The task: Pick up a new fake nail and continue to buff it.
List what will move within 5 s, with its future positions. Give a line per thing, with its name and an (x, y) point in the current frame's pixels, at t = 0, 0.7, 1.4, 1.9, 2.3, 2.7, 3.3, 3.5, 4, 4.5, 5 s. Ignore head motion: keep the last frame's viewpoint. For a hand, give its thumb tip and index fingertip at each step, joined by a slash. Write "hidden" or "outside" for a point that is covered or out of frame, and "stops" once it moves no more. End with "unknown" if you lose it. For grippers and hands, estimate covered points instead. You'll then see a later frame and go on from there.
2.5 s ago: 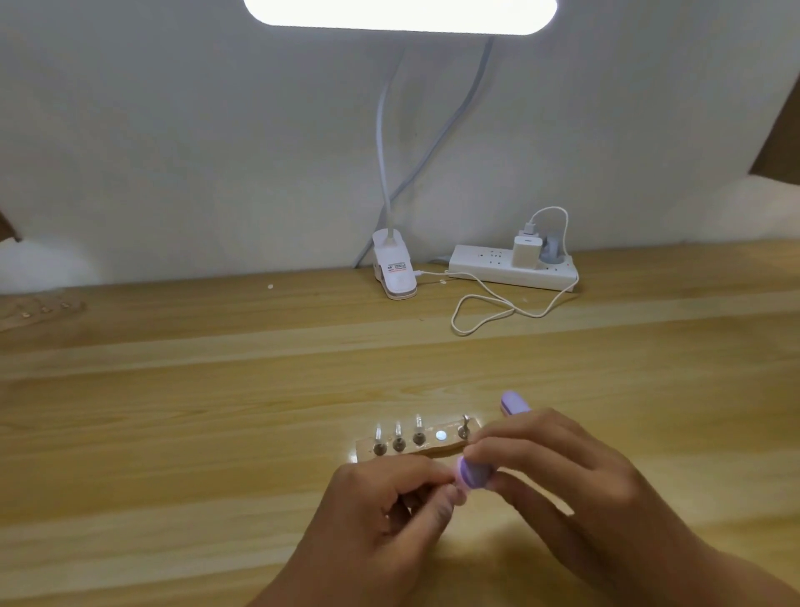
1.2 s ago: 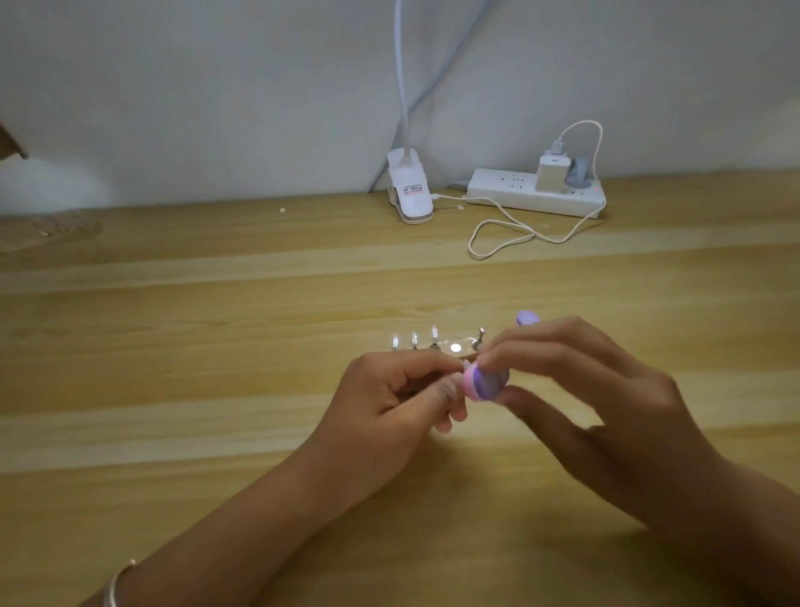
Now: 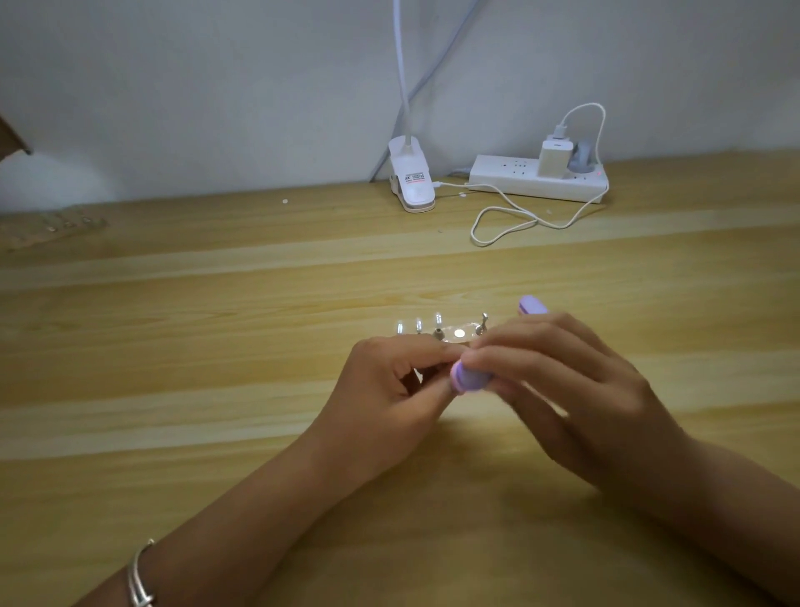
purple and pink nail buffer: (470, 375) (502, 337) (483, 374) (497, 354) (479, 381) (502, 348) (508, 343) (499, 355) (484, 386) (521, 321) (482, 374)
fake nail on a metal holder: hidden (474, 347) (472, 351) (471, 354) (467, 354) (462, 353) (465, 355) (472, 368) (477, 362) (481, 357) hidden
left hand: (473, 364)/(491, 371) (463, 358)/(483, 371) (466, 363)/(485, 384) (467, 364)/(478, 398) (471, 369)/(468, 396) (462, 364)/(450, 388) (466, 366)/(453, 395) (471, 377)/(459, 406) (478, 373)/(469, 413) (473, 369)/(479, 398) (490, 372)/(498, 381)
right hand: (495, 367)/(474, 353) (520, 339)/(504, 328) (500, 367)/(484, 358) (511, 352)/(496, 339) (500, 371)/(477, 358) (517, 349)/(500, 335) (527, 345)/(502, 328) (519, 347)/(497, 337) (502, 370)/(481, 354) (534, 327)/(516, 314) (504, 362)/(484, 352)

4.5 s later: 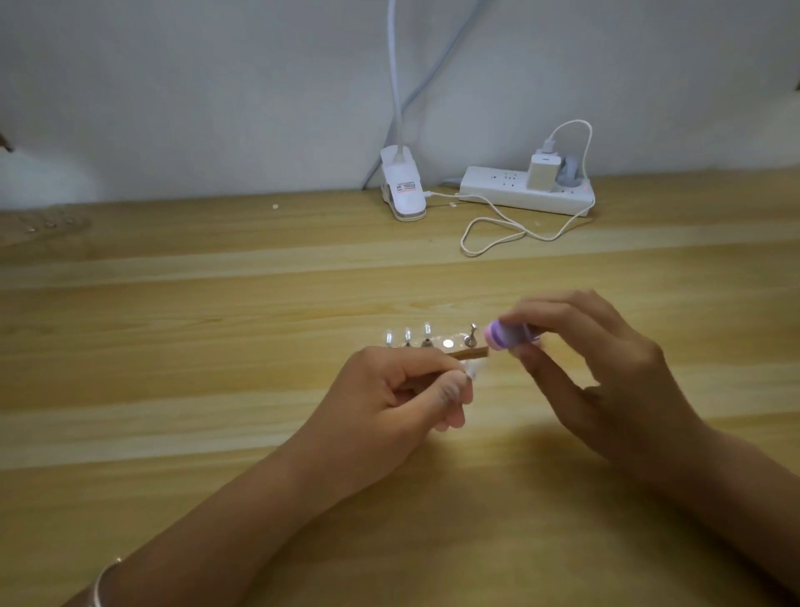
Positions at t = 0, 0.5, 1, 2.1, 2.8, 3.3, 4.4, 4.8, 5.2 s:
purple and pink nail buffer: (509, 333) (470, 386) (479, 368) (518, 377) (512, 304) (500, 326) (554, 359) (503, 356) (474, 365)
fake nail on a metal holder: (469, 369) hidden hidden (451, 348) (452, 315) (457, 338) stops
fake nail on a metal holder: (428, 335) (428, 335) (428, 335) (428, 335) (428, 335) (428, 335) (469, 363) (464, 369) hidden
left hand: (461, 380)/(467, 409) (478, 384)/(486, 393) (460, 378)/(471, 370) (440, 352)/(462, 362) (422, 339)/(416, 312) (418, 358)/(420, 344) (475, 368)/(481, 369) (457, 374)/(467, 370) (462, 372)/(480, 362)
right hand: (521, 339)/(504, 325) (492, 373)/(472, 363) (498, 363)/(473, 350) (515, 375)/(495, 375) (455, 318)/(456, 318) (445, 353)/(442, 326) (485, 353)/(491, 358) (490, 367)/(478, 336) (483, 371)/(462, 344)

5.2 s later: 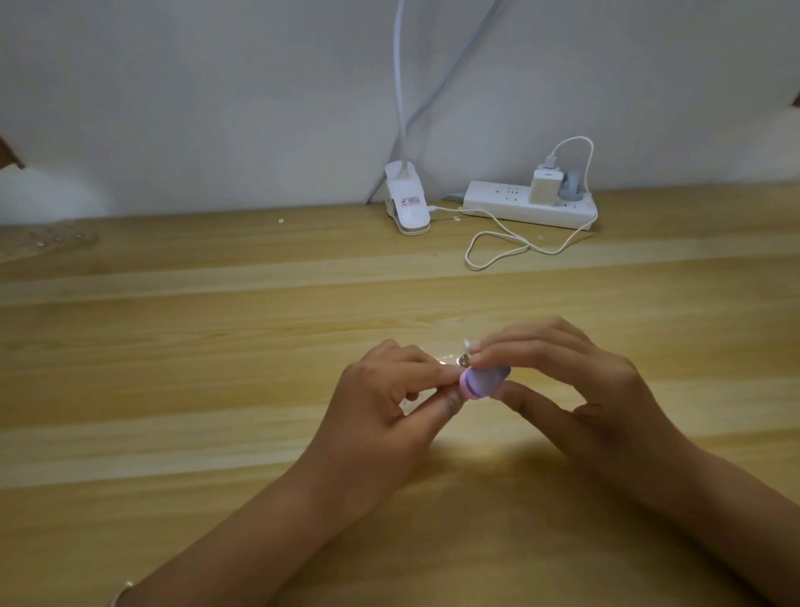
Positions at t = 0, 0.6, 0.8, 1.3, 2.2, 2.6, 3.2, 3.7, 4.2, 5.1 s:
purple and pink nail buffer: (484, 380) (472, 398) (479, 385) (492, 375) (486, 385) (466, 415) (471, 410) (477, 390) (490, 369) (492, 372)
right hand: (493, 387)/(471, 360) (495, 385)/(471, 369) (500, 379)/(476, 365) (506, 369)/(488, 357) (502, 380)/(481, 365) (487, 400)/(463, 387) (495, 396)/(469, 388) (499, 380)/(474, 366) (504, 367)/(485, 356) (510, 373)/(490, 356)

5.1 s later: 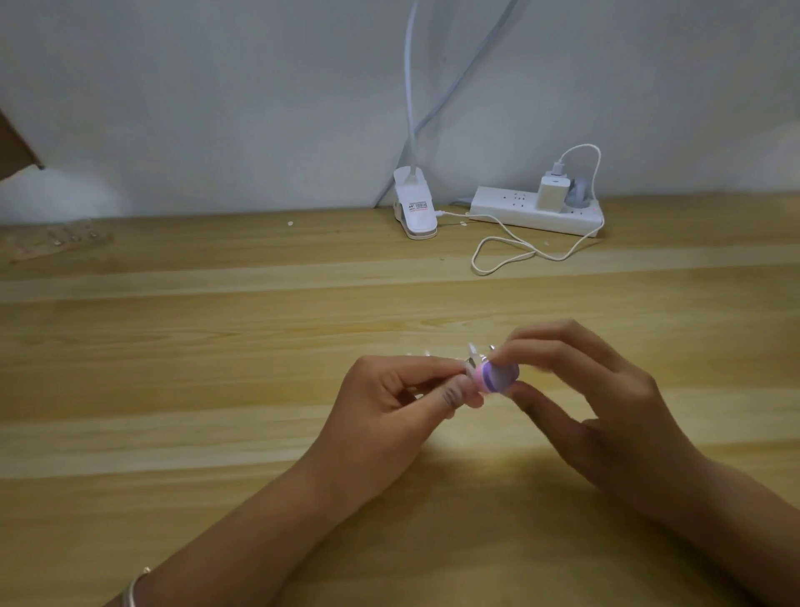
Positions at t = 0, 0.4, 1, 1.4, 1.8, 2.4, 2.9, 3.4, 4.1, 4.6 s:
purple and pink nail buffer: (496, 375) (476, 406) (486, 399) (502, 375) (505, 373) (498, 385) (499, 367) (479, 394) (505, 363) (477, 403)
left hand: (469, 383)/(486, 379) (467, 382)/(488, 384) (473, 384)/(492, 409) (466, 387)/(478, 425) (465, 386)/(480, 422) (464, 385)/(474, 425) (473, 387)/(489, 397) (466, 383)/(484, 387) (459, 381)/(477, 385) (471, 392)/(491, 389)
right hand: (514, 378)/(495, 360) (497, 397)/(477, 384) (505, 389)/(486, 377) (525, 369)/(499, 359) (526, 367)/(508, 348) (515, 373)/(498, 359) (510, 373)/(499, 350) (494, 394)/(480, 377) (512, 374)/(504, 347) (492, 401)/(476, 383)

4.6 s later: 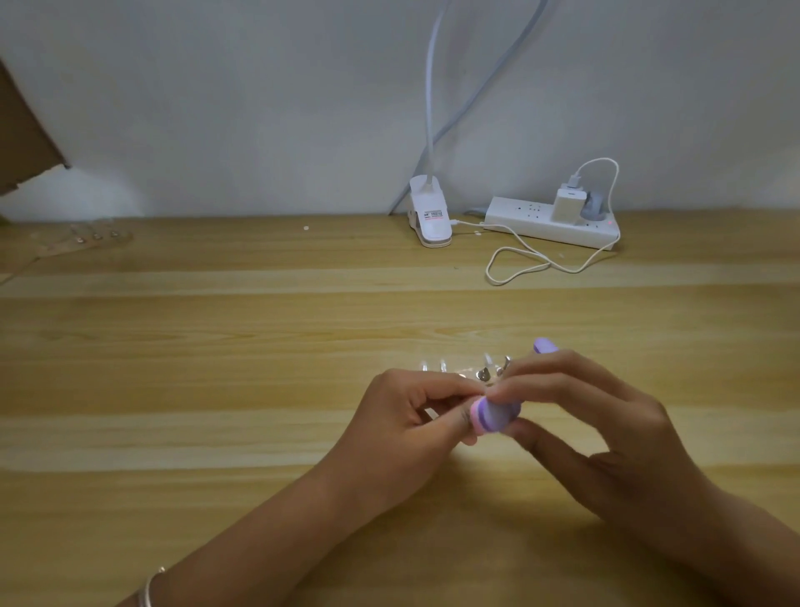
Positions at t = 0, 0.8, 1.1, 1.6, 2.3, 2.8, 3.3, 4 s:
purple and pink nail buffer: (495, 414) (513, 395) (515, 392) (495, 416) (484, 425) (518, 381) (496, 399) (507, 398)
left hand: (488, 403)/(508, 401) (487, 394)/(504, 406) (483, 393)/(496, 406) (484, 398)/(501, 408) (499, 415)/(510, 419) (485, 399)/(496, 412) (488, 393)/(504, 406) (484, 387)/(499, 400)
right hand: (510, 412)/(494, 394) (531, 399)/(512, 377) (533, 397)/(515, 375) (513, 418)/(497, 395) (509, 416)/(484, 399) (539, 384)/(518, 361) (518, 401)/(496, 375) (524, 399)/(504, 386)

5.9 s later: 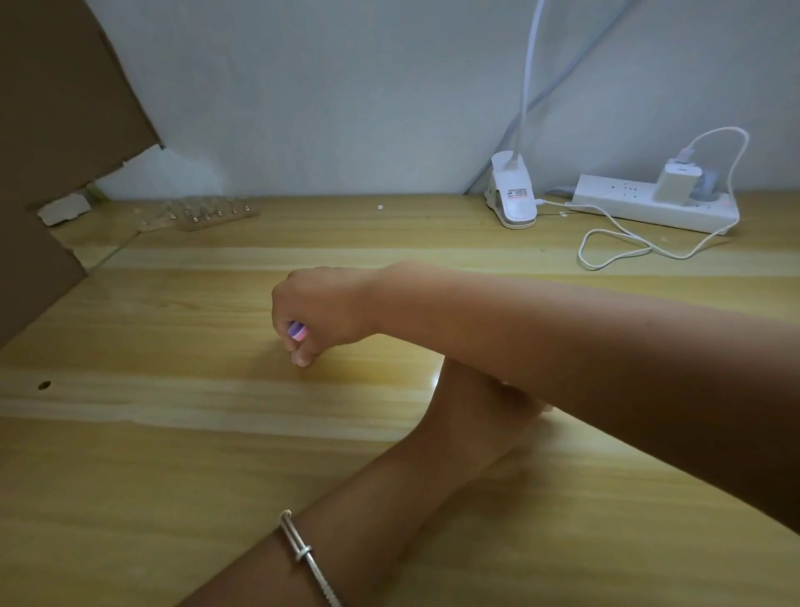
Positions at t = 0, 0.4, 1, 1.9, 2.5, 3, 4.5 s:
purple and pink nail buffer: (298, 330) (292, 343) (472, 246) (684, 353) (672, 371) (722, 395) (641, 357)
fake nail on a metal holder: hidden hidden hidden (579, 353) (577, 356) (614, 369) (613, 375)
right hand: (300, 356)/(308, 344) (289, 357)/(294, 348) (434, 306)/(434, 302) (577, 365)/(582, 353) (586, 369)/(577, 357) (624, 371)/(614, 353) (651, 360)/(642, 318)

